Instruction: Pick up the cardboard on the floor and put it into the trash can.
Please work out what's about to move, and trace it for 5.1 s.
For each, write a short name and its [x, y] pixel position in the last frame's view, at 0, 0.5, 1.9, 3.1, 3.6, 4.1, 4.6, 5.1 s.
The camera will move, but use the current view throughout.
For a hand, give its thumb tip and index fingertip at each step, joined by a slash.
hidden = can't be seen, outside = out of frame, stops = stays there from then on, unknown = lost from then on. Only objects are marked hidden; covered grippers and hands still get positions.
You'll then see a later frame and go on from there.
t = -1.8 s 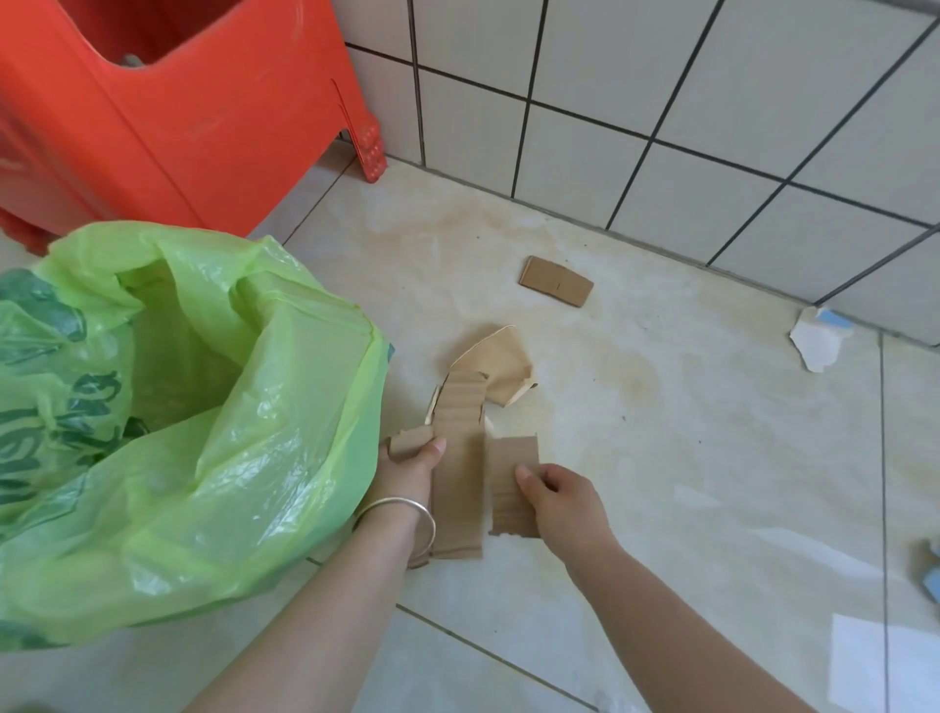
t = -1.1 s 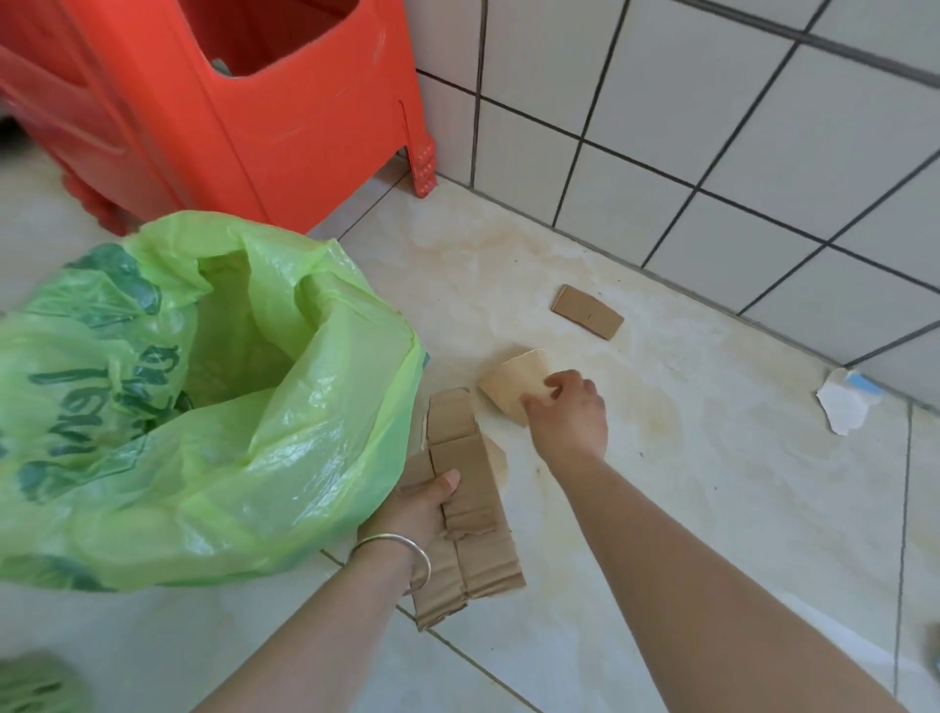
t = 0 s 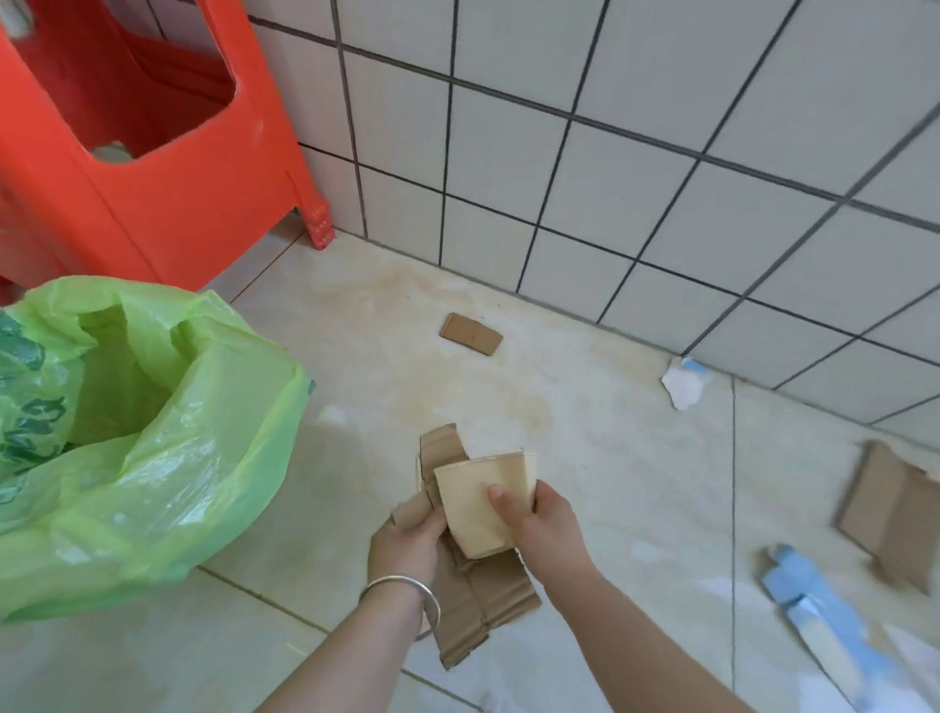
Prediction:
stack of brown cardboard pieces: [467, 566] [771, 692] [653, 636] outside outside outside hidden hidden
pale tan cardboard piece: [485, 501] [799, 615] [706, 567] hidden outside outside hidden hidden
flattened blue carton: [825, 620] [825, 620] [780, 574] outside outside outside hidden hidden
left hand: [453, 502]/[446, 508] [773, 614]/[757, 604] [645, 552]/[637, 536] outside outside outside [377, 546]/[353, 476] [697, 382]/[667, 339]
right hand: [494, 482]/[496, 492] [790, 596]/[801, 627] [775, 519]/[768, 532] outside outside outside [371, 502]/[387, 457] [760, 394]/[732, 391]

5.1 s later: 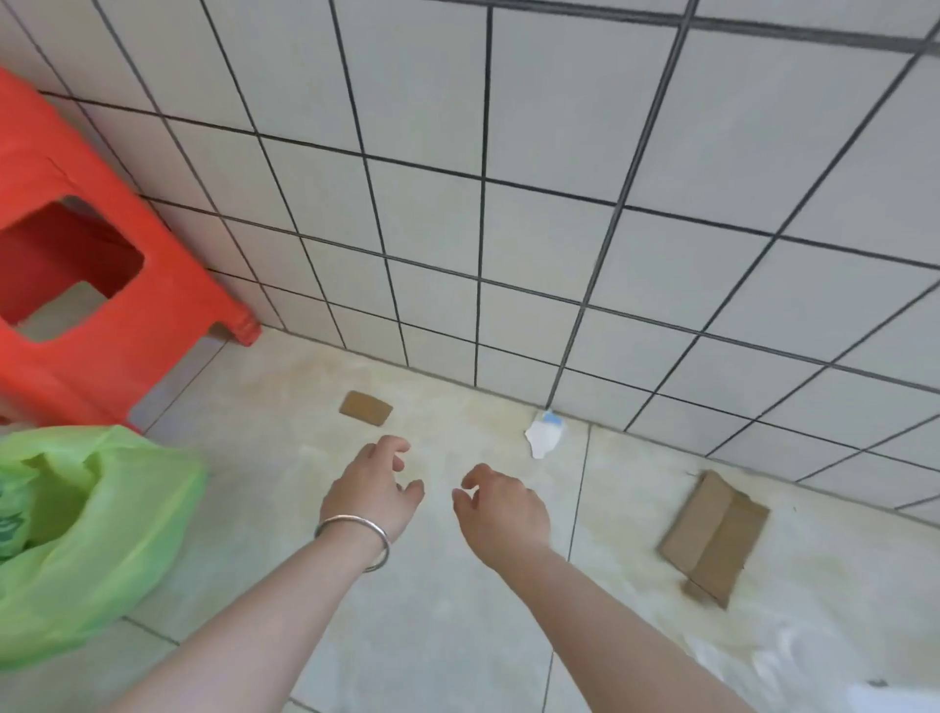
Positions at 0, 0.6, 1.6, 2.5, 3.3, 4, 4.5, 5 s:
small brown cardboard rectangle: [366, 407] [367, 407] [497, 438] [555, 456] [574, 504] [482, 583] outside outside
white and blue carton scrap: [545, 434] [545, 434] [545, 434] [559, 468] [604, 517] [579, 604] outside outside
large creased brown cardboard: [714, 537] [714, 537] [714, 537] [714, 529] [675, 542] [597, 623] hidden outside
left hand: [418, 476]/[410, 443] [371, 424]/[380, 413] [501, 442]/[484, 426] [570, 467]/[557, 457] [612, 509]/[595, 499] [566, 542]/[558, 562] unknown
right hand: [459, 482]/[464, 475] [463, 455]/[459, 458] [502, 446]/[499, 449] [690, 544]/[702, 532] [668, 571]/[672, 587] outside unknown

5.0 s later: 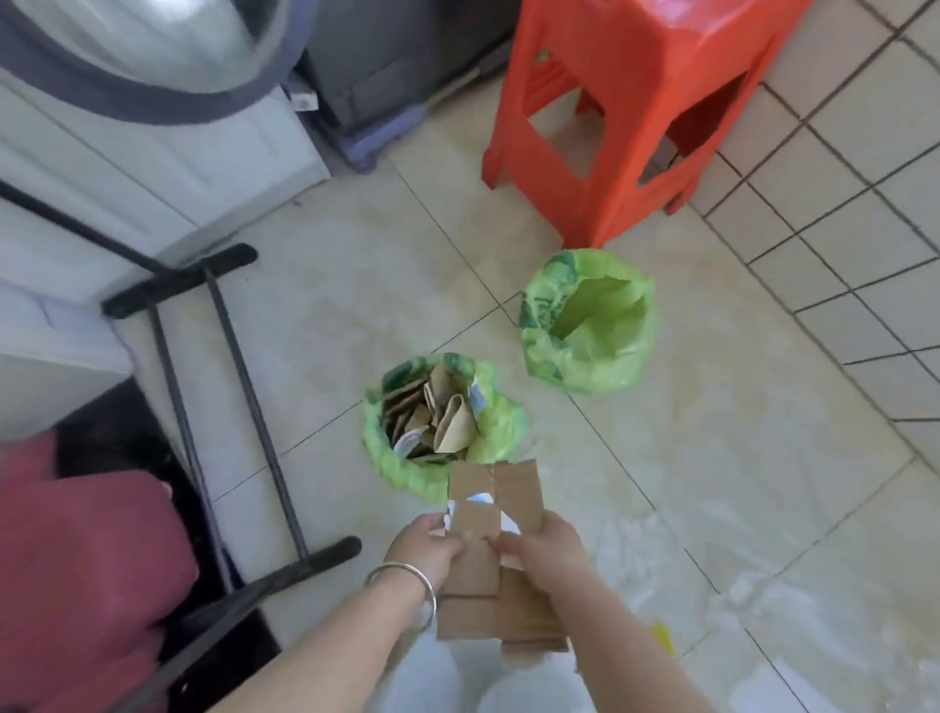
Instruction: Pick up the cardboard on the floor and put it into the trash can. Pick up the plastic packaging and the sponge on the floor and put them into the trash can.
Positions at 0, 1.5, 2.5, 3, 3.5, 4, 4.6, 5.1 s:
large creased brown cardboard: [499, 559] [434, 449] [424, 464] [424, 464] hidden hidden hidden hidden
small clear plastic wrapper: hidden hidden [529, 476] [529, 476] [554, 482] hidden hidden hidden
crinkled clear plastic bag: hidden hidden [636, 556] [636, 556] [636, 556] [637, 552] [620, 569] [641, 624]
left hand: [476, 536]/[473, 535] [406, 456]/[408, 455] [489, 546]/[504, 542] [510, 531]/[546, 499] [540, 498]/[546, 492] [625, 554]/[646, 528] [632, 591]/[613, 577] [664, 637]/[662, 634]
right hand: [494, 535]/[507, 523] [443, 457]/[431, 462] [521, 563]/[511, 561] [580, 573]/[589, 550] [595, 537]/[604, 519] [613, 580]/[641, 558] [625, 589]/[627, 595] [649, 638]/[649, 637]

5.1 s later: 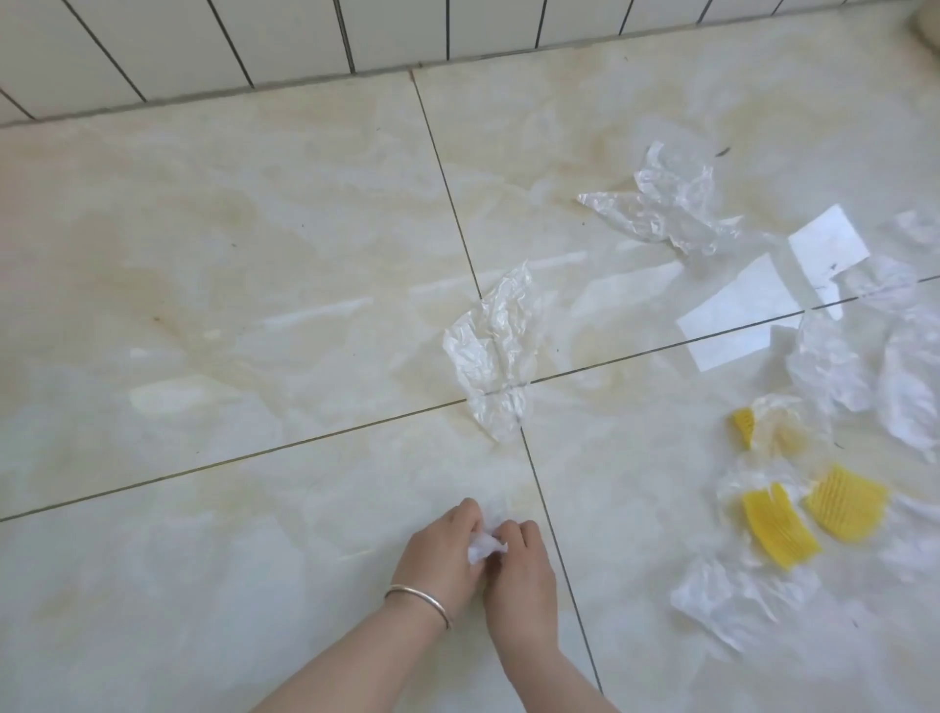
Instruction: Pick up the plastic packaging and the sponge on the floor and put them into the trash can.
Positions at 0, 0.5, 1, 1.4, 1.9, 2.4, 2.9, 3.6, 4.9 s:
crumpled clear plastic wrapper: [495, 348] [506, 316] [462, 389] [93, 335] outside hidden hidden hidden hidden
yellow foam net: [778, 526] [778, 526] [778, 526] [778, 526] [778, 526] [778, 526] [778, 526] [778, 526] [742, 536]
thin white plastic wrapper: [739, 595] hidden hidden hidden hidden hidden hidden hidden [786, 598]
left hand: [497, 532]/[481, 542] [469, 382]/[470, 321] [443, 386]/[446, 381] [85, 336]/[91, 342] outside outside outside [539, 341]/[574, 324] [766, 619]/[782, 562]
right hand: [501, 551]/[493, 556] [499, 380]/[500, 310] [489, 388]/[481, 387] [118, 340]/[101, 337] unknown

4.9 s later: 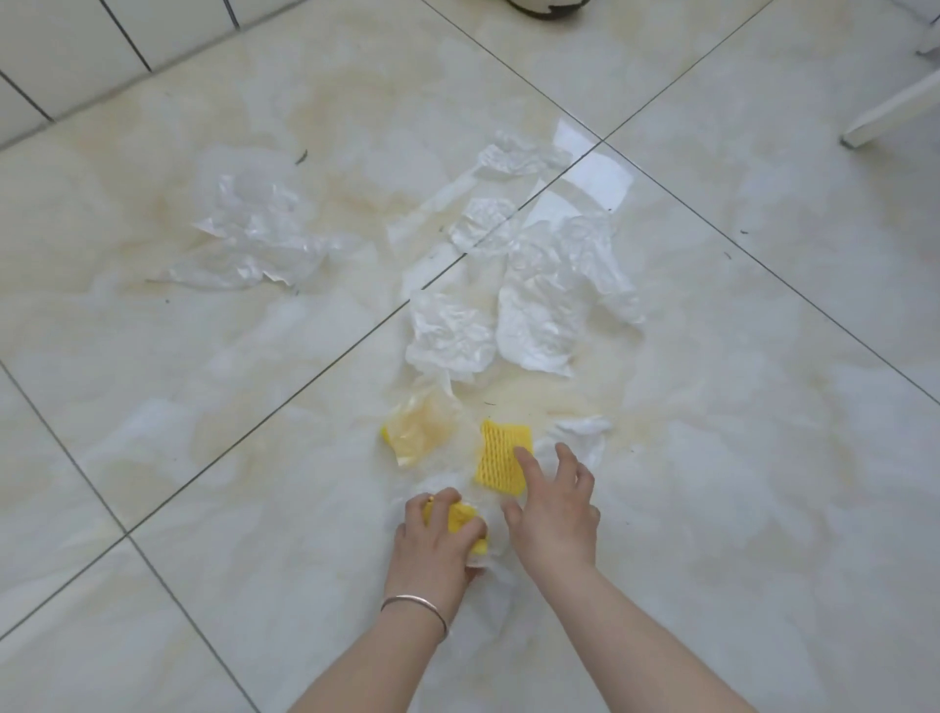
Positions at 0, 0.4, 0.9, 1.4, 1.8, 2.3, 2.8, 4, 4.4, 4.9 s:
yellow foam net: [461, 525] [465, 522] [443, 431] [417, 365] [417, 404] [279, 487] [91, 574] hidden hidden hidden
yellow foam net: [504, 456] [498, 457] [493, 486] [474, 484] [470, 462] [360, 458] [307, 420] hidden hidden hidden
yellow foam net: [411, 432] [411, 432] [411, 432] [411, 432] [395, 376] [327, 424] [340, 400] hidden hidden hidden
thin white plastic wrapper: [485, 581] [475, 569] [444, 502] [433, 422] [425, 441] [308, 508] [112, 566] hidden hidden hidden
left hand: [475, 611]/[473, 547] [457, 518]/[459, 503] [461, 459]/[416, 365] [425, 382]/[412, 336] [401, 411]/[403, 387] [285, 503]/[264, 508] [92, 591]/[75, 590] unknown
right hand: [506, 492]/[521, 439] [502, 480]/[512, 443] [502, 490]/[494, 478] [498, 488]/[488, 473] [487, 474]/[476, 460] [378, 473]/[360, 461] [322, 426]/[323, 416] unknown

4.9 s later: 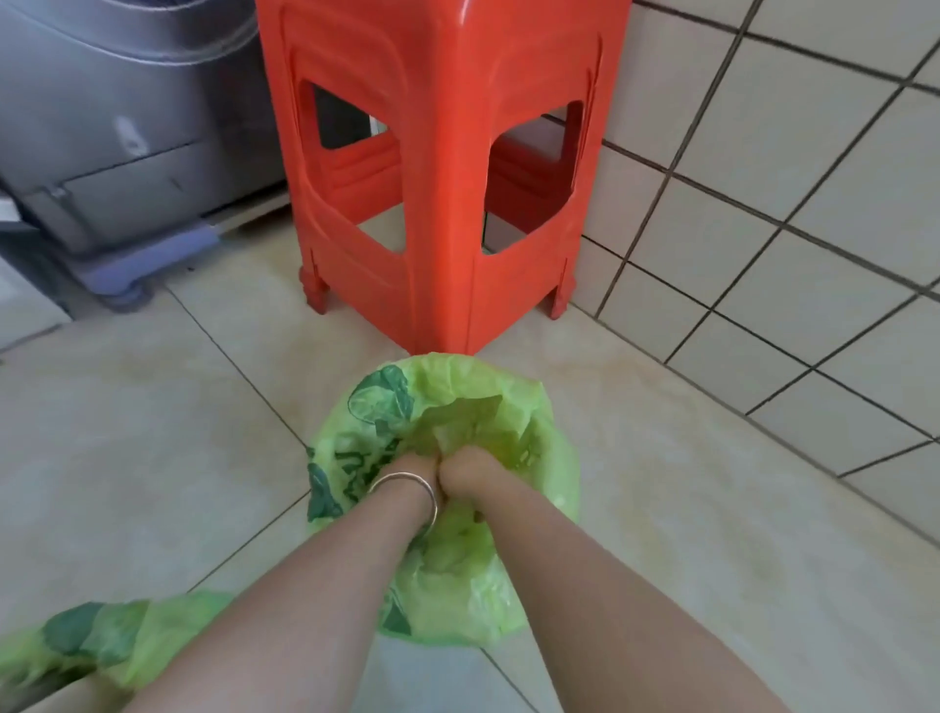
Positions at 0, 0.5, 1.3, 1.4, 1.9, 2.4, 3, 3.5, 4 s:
yellow foam net: [476, 467] [460, 457] hidden hidden hidden hidden hidden hidden hidden
left hand: [437, 479]/[431, 461] [445, 471]/[466, 412] unknown
right hand: [458, 467]/[447, 486] [478, 456]/[478, 433] unknown

